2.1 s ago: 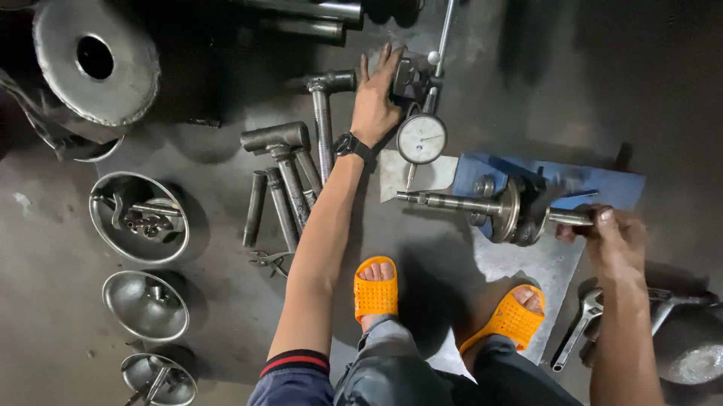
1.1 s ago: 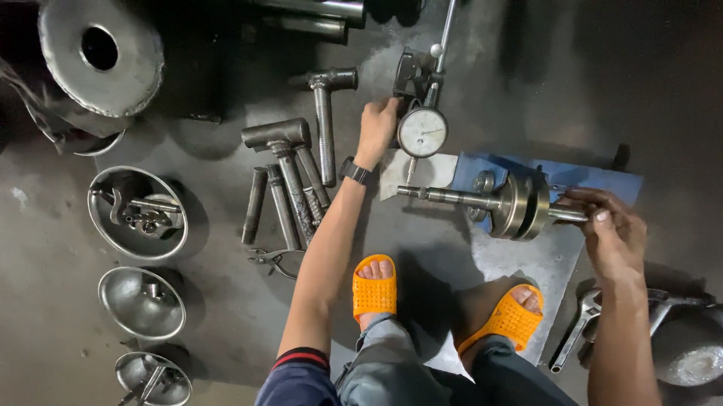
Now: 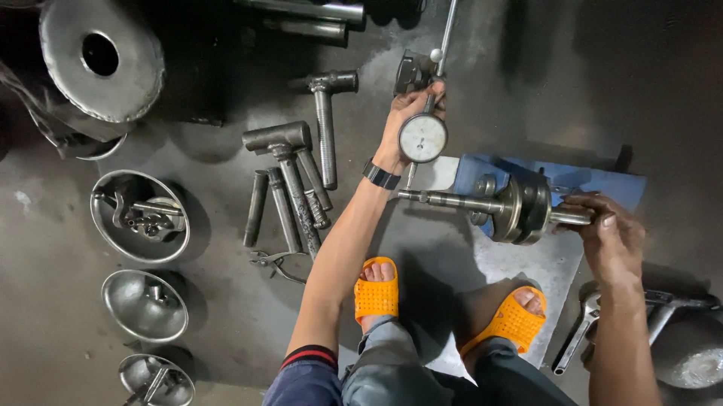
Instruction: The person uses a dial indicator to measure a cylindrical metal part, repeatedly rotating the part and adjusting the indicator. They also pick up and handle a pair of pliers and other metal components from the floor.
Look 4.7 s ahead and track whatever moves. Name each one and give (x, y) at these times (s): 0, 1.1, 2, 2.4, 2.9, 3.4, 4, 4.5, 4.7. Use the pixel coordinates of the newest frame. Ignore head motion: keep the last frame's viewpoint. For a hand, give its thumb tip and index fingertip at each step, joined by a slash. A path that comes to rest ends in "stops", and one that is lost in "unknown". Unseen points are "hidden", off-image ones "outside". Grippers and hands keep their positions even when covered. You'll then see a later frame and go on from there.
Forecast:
left hand: (432, 91)/(443, 90) (398, 181)/(400, 147) (400, 110)/(385, 93) (405, 103)/(401, 46) (394, 104)/(402, 47) (391, 107)/(401, 47) (398, 105)/(400, 48) (395, 105)/(401, 46) (403, 102)/(398, 48)
right hand: (606, 219)/(585, 207) (572, 222)/(576, 209) (594, 213)/(582, 203) (579, 228)/(582, 213) (608, 216)/(584, 206) (577, 216)/(570, 223) (589, 215)/(573, 211) (589, 225)/(576, 208) (593, 224)/(573, 210)

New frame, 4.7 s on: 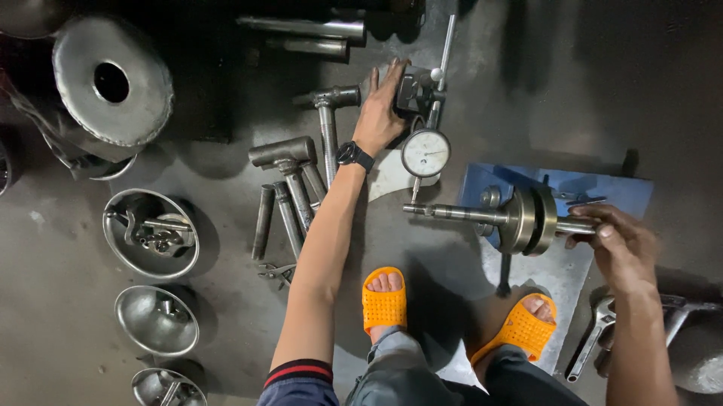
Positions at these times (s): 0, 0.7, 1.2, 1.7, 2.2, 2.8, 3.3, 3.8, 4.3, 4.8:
steel crankshaft with connecting rod: (525, 220) (526, 219) (525, 219) (525, 218) (526, 219) (526, 219) (525, 221) (523, 221) (646, 344) outside
left hand: (405, 114)/(399, 62) (411, 116)/(402, 61) (409, 116)/(402, 62) (415, 116)/(401, 61) (414, 115)/(403, 61) (405, 186)/(394, 161) (435, 240)/(426, 225) (463, 223)/(461, 225) (633, 325)/(644, 320) (542, 185)/(541, 174)
right hand: (601, 234)/(580, 218) (579, 243)/(591, 218) (604, 235)/(581, 219) (584, 238)/(585, 223) (595, 216)/(583, 225) (591, 247)/(588, 208) (605, 239)/(584, 210) (579, 237)/(573, 220) (585, 403)/(664, 280) outside

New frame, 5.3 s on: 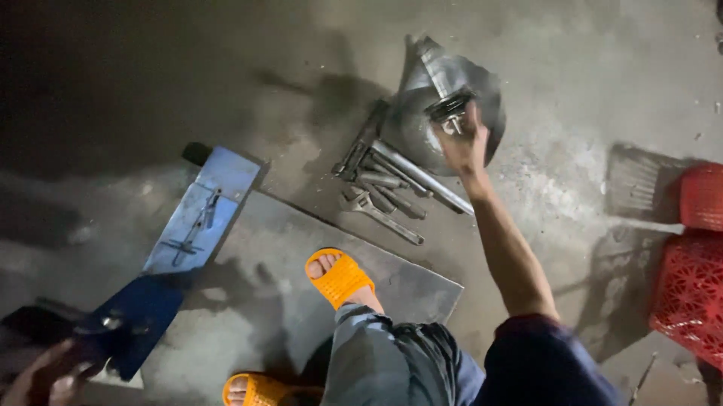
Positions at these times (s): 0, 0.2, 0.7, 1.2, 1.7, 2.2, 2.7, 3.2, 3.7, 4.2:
steel crankshaft with connecting rod: (450, 106) (425, 108) outside outside (114, 364) (169, 310) (167, 315) (168, 315) (161, 321) (170, 314)
left hand: (34, 378)/(36, 351) (76, 397)/(84, 367) outside outside (105, 405)/(111, 397) outside/(125, 402) (184, 402)/(188, 381) (178, 399)/(185, 380) stops
right hand: (434, 121)/(456, 108) (411, 128)/(436, 83) (179, 384)/(180, 340) (111, 374)/(83, 372) (137, 337)/(120, 330) (165, 274)/(188, 265) (180, 286)/(177, 278) (172, 275)/(183, 285) (178, 289)/(164, 285) (190, 284)/(177, 278)

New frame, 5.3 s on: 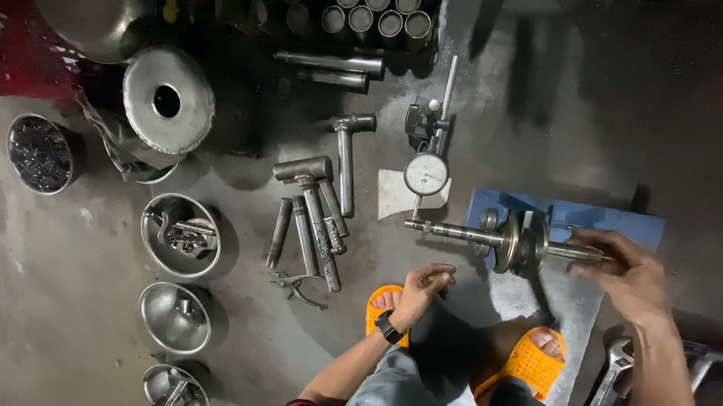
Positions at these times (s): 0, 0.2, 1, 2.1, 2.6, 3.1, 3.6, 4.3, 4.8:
steel crankshaft with connecting rod: (520, 241) (519, 242) (519, 243) (516, 242) (523, 260) (401, 376) (261, 396) (244, 349) (249, 349)
left hand: (446, 278)/(455, 271) (447, 277)/(454, 271) (446, 276)/(454, 270) (447, 257)/(443, 251) (456, 257)/(457, 243) outside outside (233, 365)/(243, 361) (283, 383)/(281, 380)
right hand: (572, 275)/(581, 233) (584, 267)/(586, 226) (576, 271)/(580, 242) (578, 253)/(576, 247) unknown

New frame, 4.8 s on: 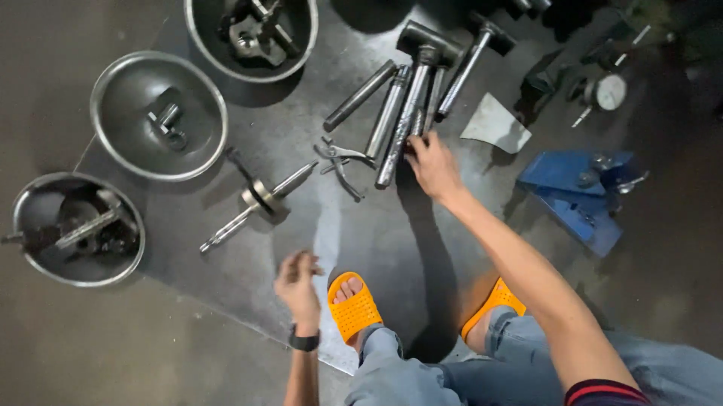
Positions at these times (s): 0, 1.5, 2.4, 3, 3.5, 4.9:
steel crankshaft with connecting rod: (261, 201) (261, 201) (261, 201) (261, 201) (266, 210) (684, 211)
short ribbed metal punch: (417, 124) (253, 197) (279, 195) (362, 144) (378, 116) (378, 116)
short steel rod: (434, 101) (439, 98) (280, 224) (438, 127) (423, 128) (423, 128)
left hand: (307, 253)/(302, 250) (243, 226)/(226, 218) (260, 222)/(247, 209) (371, 159)/(356, 147) (235, 242)/(241, 231) (697, 186)/(682, 188)
right hand: (408, 155)/(411, 141) (426, 126)/(444, 109) (268, 248)/(276, 247) (434, 143)/(442, 148) (314, 191)/(287, 179) outside

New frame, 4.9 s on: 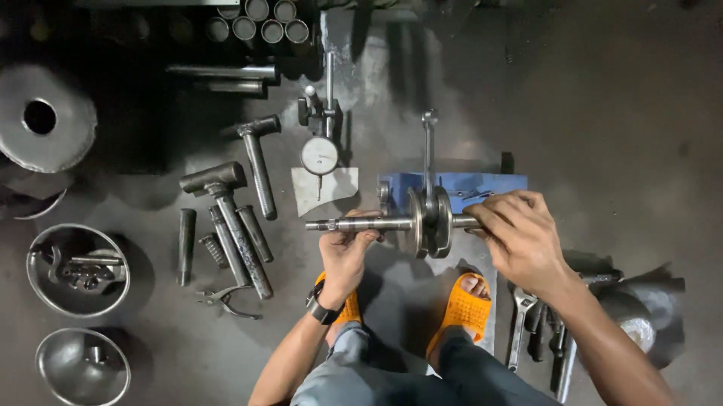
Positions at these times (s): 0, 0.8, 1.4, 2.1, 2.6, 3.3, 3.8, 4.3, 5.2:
steel crankshaft with connecting rod: (428, 222) (407, 207) (409, 205) (416, 210) (418, 209) (409, 207) (395, 204) (428, 259) (441, 223)
left hand: (378, 230)/(382, 227) (366, 207)/(369, 215) (359, 208)/(363, 208) (361, 242)/(366, 234) (367, 252)/(373, 246) (357, 228)/(356, 217) (359, 205)/(361, 195) (220, 246)/(234, 224) (375, 229)/(412, 192)
right hand: (475, 225)/(470, 212) (445, 210)/(442, 198) (464, 200)/(459, 226) (462, 215)/(461, 202) (478, 200)/(486, 208) (455, 193)/(453, 166) (392, 226)/(402, 200) (461, 251)/(463, 235) (479, 229)/(474, 210)

